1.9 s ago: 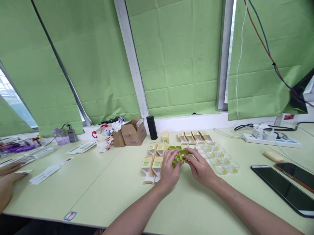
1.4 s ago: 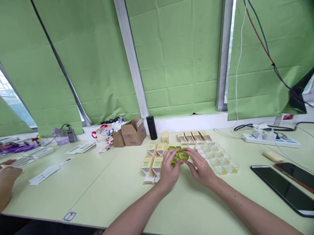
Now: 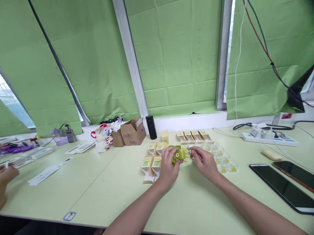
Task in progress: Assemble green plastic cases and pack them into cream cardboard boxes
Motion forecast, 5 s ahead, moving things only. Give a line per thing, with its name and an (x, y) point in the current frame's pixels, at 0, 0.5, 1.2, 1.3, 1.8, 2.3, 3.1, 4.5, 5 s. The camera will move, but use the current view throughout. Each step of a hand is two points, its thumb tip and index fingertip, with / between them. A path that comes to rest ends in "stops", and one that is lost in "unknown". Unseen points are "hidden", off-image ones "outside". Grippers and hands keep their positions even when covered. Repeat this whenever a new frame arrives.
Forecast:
small white plastic insert: hidden (197, 161) (195, 160) (195, 159) (190, 150) (189, 153) (189, 153) (187, 156) (187, 156)
left hand: (180, 159)/(180, 149) (179, 154)/(174, 146) (178, 155)/(173, 146) (178, 154)/(173, 146) (179, 157)/(173, 148) (180, 158)/(174, 149) (181, 158)/(174, 149) (184, 164)/(180, 154) (185, 165)/(179, 156)
right hand: (193, 151)/(189, 151) (205, 158)/(202, 156) (200, 161)/(198, 160) (200, 161)/(197, 159) (192, 150)/(191, 151) (191, 155)/(190, 150) (188, 154)/(187, 150) (187, 154)/(186, 157) (187, 154)/(185, 157)

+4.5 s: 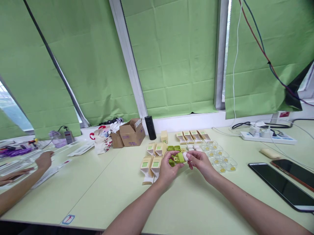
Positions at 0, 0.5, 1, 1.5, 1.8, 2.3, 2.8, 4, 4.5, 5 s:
left hand: (183, 164)/(179, 154) (184, 165)/(178, 156) (182, 157)/(178, 150) (179, 155)/(184, 152) (180, 156)/(182, 149) (181, 158)/(181, 149) (181, 156)/(181, 152) (185, 159)/(181, 151) stops
right hand: (186, 154)/(185, 158) (185, 154)/(184, 158) (187, 153)/(184, 158) (185, 161)/(182, 150) (185, 161)/(181, 154) stops

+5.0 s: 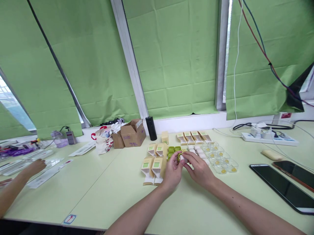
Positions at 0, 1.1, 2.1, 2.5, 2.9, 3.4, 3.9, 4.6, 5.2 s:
green plastic case: (179, 157) (183, 154) (182, 159) (177, 153) (175, 152) (175, 153) (175, 152) (170, 151) (173, 152)
small white plastic insert: (182, 157) (187, 151) hidden hidden (178, 153) (179, 153) (178, 153) (174, 151) (176, 152)
clear plastic cover with yellow sticker: (221, 170) (221, 170) (221, 170) (219, 167) (218, 165) (194, 169) (189, 169) (186, 153) (184, 157)
left hand: (185, 158)/(182, 152) (176, 156)/(175, 148) (178, 162)/(183, 153) (179, 156)/(176, 149) (175, 151)/(176, 153) (176, 152)/(176, 153) (176, 152)/(176, 152) (171, 149)/(172, 152) (173, 151)/(174, 152)
right hand: (186, 162)/(181, 155) (188, 155)/(188, 150) (186, 154)/(184, 159) (201, 157)/(198, 157) (227, 168)/(222, 167) (201, 171)/(198, 174) (197, 175)/(189, 166) (188, 150)/(188, 149) (186, 156)/(186, 152)

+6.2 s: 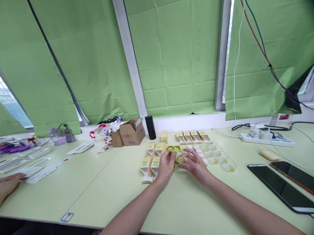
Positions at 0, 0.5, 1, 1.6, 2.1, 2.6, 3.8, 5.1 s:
green plastic case: (174, 151) (176, 151) (177, 153) (178, 154) (180, 153) (181, 154) (181, 154) (187, 169)
clear plastic cover with yellow sticker: (180, 158) (180, 160) (180, 160) (180, 160) (182, 159) (182, 158) (184, 157) (188, 175)
left hand: (176, 152)/(177, 154) (177, 153)/(178, 153) (178, 154)/(179, 152) (179, 155)/(179, 151) (180, 157)/(177, 150) (182, 159)/(179, 152) (182, 159)/(177, 150) (191, 173)/(188, 160)
right hand: (184, 158)/(185, 151) (183, 161)/(183, 153) (182, 162)/(182, 153) (182, 162)/(183, 153) (183, 159)/(184, 150) (185, 157)/(184, 151) (186, 157)/(187, 147) (197, 151)/(194, 147)

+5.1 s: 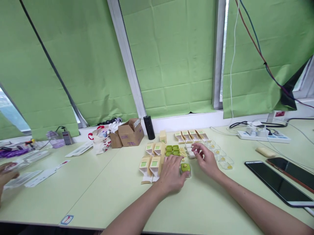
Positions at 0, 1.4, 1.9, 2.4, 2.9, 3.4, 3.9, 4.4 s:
cream cardboard box with green label: (179, 136) (179, 137) (178, 135) (182, 130) (190, 138) (185, 141) (180, 148) (184, 160)
left hand: (189, 172)/(186, 159) (185, 150)/(183, 145) (176, 139)/(178, 136) (173, 155)/(180, 145) (177, 169)/(189, 165) (181, 151)/(175, 139) (177, 155)/(175, 145) (172, 159)/(178, 155)
right hand: (194, 150)/(192, 146) (196, 152)/(192, 149) (198, 149)/(195, 145) (191, 138)/(190, 143) (192, 141)/(190, 141) (189, 149)/(189, 139) (188, 156)/(187, 142) (192, 155)/(188, 147)

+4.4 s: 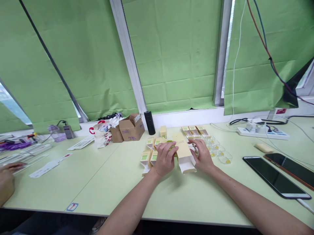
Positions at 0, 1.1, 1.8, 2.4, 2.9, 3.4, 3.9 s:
cream cardboard box with green label: (184, 153) (171, 137) (178, 144) stops
left hand: (171, 152)/(178, 148) (169, 142)/(165, 135) (172, 145)/(170, 140) (178, 150)/(176, 143) stops
right hand: (192, 149)/(188, 141) (189, 150)/(185, 141) (187, 149)/(181, 143) stops

